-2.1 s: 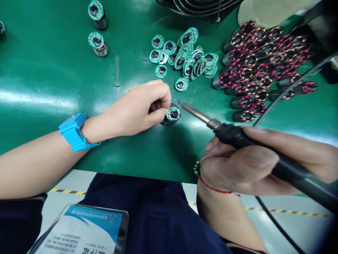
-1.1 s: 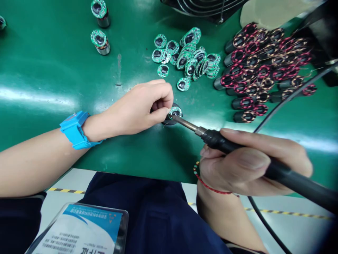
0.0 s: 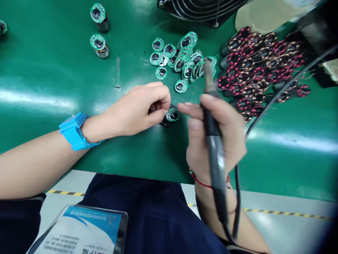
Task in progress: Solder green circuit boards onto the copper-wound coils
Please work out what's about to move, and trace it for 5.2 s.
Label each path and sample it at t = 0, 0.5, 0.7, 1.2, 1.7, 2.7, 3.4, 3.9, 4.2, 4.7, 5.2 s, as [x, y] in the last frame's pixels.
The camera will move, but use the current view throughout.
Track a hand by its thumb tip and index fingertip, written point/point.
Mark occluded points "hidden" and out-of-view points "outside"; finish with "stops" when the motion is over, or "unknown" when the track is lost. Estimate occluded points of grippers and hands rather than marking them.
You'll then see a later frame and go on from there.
soldering iron: [214, 138] [195, 128] [197, 128] [201, 138] [250, 148] [257, 146] [188, 122] [198, 127] [199, 137] [258, 150] [258, 148]
left hand: [158, 111]/[163, 115] [158, 116]/[160, 118] [164, 116]/[163, 119] [164, 113]/[164, 117] [162, 111]/[161, 117] [156, 111]/[159, 117] [155, 123]/[155, 121] [161, 114]/[163, 118] [159, 113]/[162, 118] [156, 113]/[158, 119] [157, 113]/[158, 118]
right hand: [185, 123]/[206, 93] [174, 121]/[181, 94] [174, 122]/[185, 94] [181, 126]/[184, 106] [211, 132]/[241, 101] [224, 138]/[276, 109] [165, 124]/[174, 96] [171, 127]/[186, 96] [176, 127]/[179, 106] [222, 137]/[240, 105] unknown

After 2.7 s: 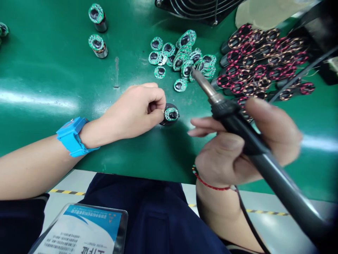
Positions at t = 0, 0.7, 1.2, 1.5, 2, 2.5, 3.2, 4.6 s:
soldering iron: [254, 145] [187, 121] [197, 126] [197, 137] [254, 149] [255, 146] [256, 143] [228, 143]
round green circuit board: [171, 114] [169, 116] [172, 115] [170, 116] [171, 115] [174, 113] [173, 114] [193, 119]
copper-wound coil: [165, 117] [162, 113] [165, 115] [164, 117] [166, 114] [168, 114] [168, 113] [170, 105]
left hand: [155, 111]/[157, 117] [154, 122]/[155, 120] [159, 114]/[161, 118] [158, 112]/[161, 118] [155, 113]/[156, 119] [156, 112]/[157, 117] [155, 112]/[156, 117] [175, 116]/[183, 108]
right hand: [221, 137]/[271, 106] [163, 123]/[172, 95] [169, 126]/[183, 95] [174, 127]/[176, 106] [219, 136]/[237, 103] unknown

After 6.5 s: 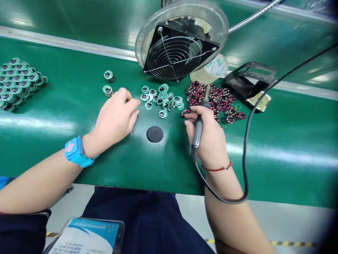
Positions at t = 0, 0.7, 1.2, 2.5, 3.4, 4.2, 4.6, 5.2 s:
soldering iron: [200, 122] [194, 124] [192, 127] [178, 133] [176, 136] [179, 134] [187, 134] [175, 141]
round green circuit board: [126, 105] [119, 98] stops
copper-wound coil: [125, 107] [120, 102] stops
round green circuit board: [148, 106] [148, 106] [148, 106] [148, 106] [148, 106] [148, 106] [146, 112] [154, 133]
red copper-wound coil: [186, 114] [175, 128] [167, 129] [161, 133] [160, 134] [156, 134] [157, 134] [157, 137]
left hand: [135, 109]/[136, 108] [143, 120]/[145, 118] [163, 135]/[165, 134] [158, 133]/[150, 137] [157, 127]/[146, 135] [142, 112]/[148, 103] [147, 116]/[146, 106] [155, 137]/[164, 113]
right hand: [185, 123]/[188, 108] [171, 132]/[182, 114] [163, 135]/[179, 118] [156, 138]/[163, 122] [156, 138]/[162, 123] [160, 139]/[168, 119] [168, 137]/[177, 118] [157, 144]/[161, 127]

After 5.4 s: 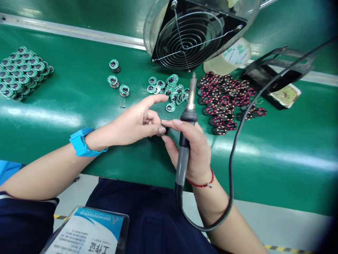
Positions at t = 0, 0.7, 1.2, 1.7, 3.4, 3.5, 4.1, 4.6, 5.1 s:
soldering iron: [185, 134] [185, 135] [183, 130] [183, 131] hidden hidden hidden [189, 144] [179, 136]
round green circuit board: [162, 131] [162, 129] [162, 124] [166, 124] [163, 126] stops
left hand: [161, 129]/[169, 100] [153, 130]/[160, 126] [154, 122]/[156, 126] [159, 123]/[161, 128] [156, 123]/[157, 127] [156, 123]/[157, 126] [156, 122]/[157, 126] [156, 122]/[157, 126] [156, 126]/[158, 129]
right hand: [163, 137]/[170, 119] [160, 137]/[173, 112] [164, 134]/[173, 111] [163, 133]/[173, 109] unknown

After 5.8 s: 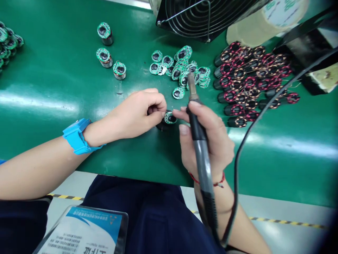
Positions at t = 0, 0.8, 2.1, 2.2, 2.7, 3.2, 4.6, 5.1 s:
soldering iron: [200, 143] [247, 153] [181, 130] [182, 130] [185, 132] [188, 149] [251, 149] [242, 146]
right hand: [178, 129]/[187, 104] [246, 151]/[226, 125] [169, 126]/[168, 105] [171, 125]/[167, 105] [164, 127]/[171, 102] [169, 134]/[173, 114] [243, 146]/[231, 120] [225, 141]/[219, 120]

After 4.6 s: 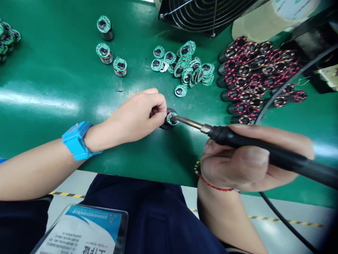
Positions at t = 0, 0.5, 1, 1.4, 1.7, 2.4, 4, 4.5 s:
soldering iron: [259, 150] [249, 145] [257, 144] [195, 123] [207, 123] [221, 127] hidden [258, 142]
round green circuit board: [173, 119] [173, 119] [173, 118] [173, 119] [180, 120] [185, 122] [125, 58] hidden
red copper-wound coil: [167, 119] [168, 118] [168, 118] [167, 117] [169, 118] [171, 115] [126, 63] hidden
left hand: [158, 113]/[160, 121] [158, 113]/[160, 121] [158, 114]/[160, 121] [159, 114]/[161, 119] [166, 124]/[172, 116] [174, 115]/[185, 108] [130, 64]/[124, 45] [104, 52]/[113, 49]
right hand: [250, 146]/[237, 118] [230, 140]/[224, 118] [225, 135]/[258, 110] [168, 127]/[184, 99] [175, 128]/[197, 101] [178, 131]/[202, 111] unknown

